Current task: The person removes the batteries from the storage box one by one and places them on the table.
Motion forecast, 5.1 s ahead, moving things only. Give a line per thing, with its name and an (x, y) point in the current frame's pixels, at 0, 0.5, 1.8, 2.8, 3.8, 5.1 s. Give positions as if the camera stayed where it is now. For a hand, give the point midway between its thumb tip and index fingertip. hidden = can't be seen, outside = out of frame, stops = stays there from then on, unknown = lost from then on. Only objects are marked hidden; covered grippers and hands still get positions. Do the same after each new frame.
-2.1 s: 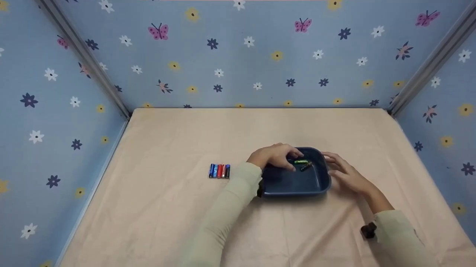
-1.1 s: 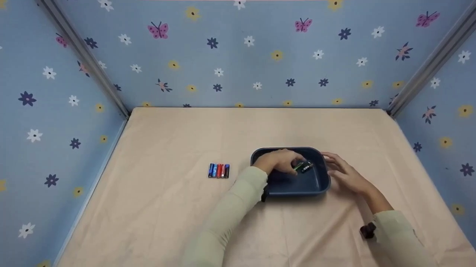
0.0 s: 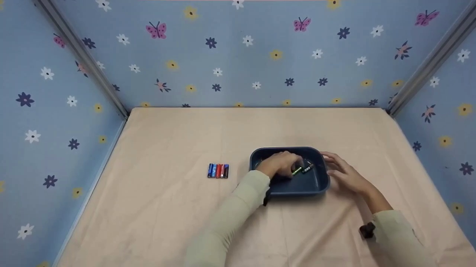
green battery: (297, 171) (297, 171) (279, 158) (246, 150) (209, 146) (204, 165)
left hand: (291, 169) (291, 168) (274, 156) (241, 148) (205, 144) (198, 163)

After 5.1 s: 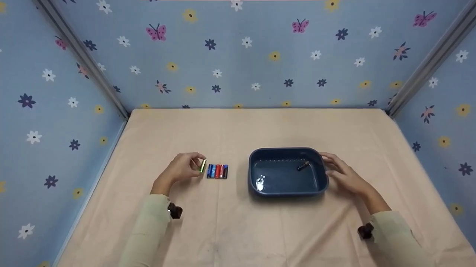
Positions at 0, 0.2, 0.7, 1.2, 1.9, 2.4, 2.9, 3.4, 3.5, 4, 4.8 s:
left hand: (197, 164) (199, 166) (201, 168) (201, 168) (202, 162) (209, 158) (224, 157) (242, 159) (245, 159) (260, 160) (279, 165)

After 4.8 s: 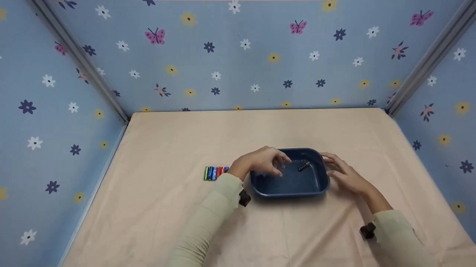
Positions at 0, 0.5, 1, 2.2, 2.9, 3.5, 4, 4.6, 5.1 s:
black and copper battery: (304, 167) (304, 167) (304, 167) (308, 170) (306, 172) (304, 173) (301, 170) (294, 172) (283, 168)
left hand: (280, 166) (287, 165) (292, 165) (303, 168) (300, 170) (299, 171) (294, 168) (287, 169) (276, 165)

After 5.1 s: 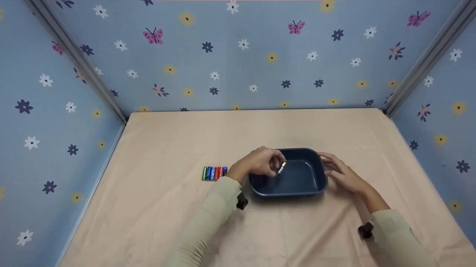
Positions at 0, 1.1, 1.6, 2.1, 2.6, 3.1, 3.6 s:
black and copper battery: (281, 168) (240, 166) (217, 167) (200, 166) (200, 173) stops
left hand: (274, 165) (233, 163) (210, 164) (195, 165) (192, 171) stops

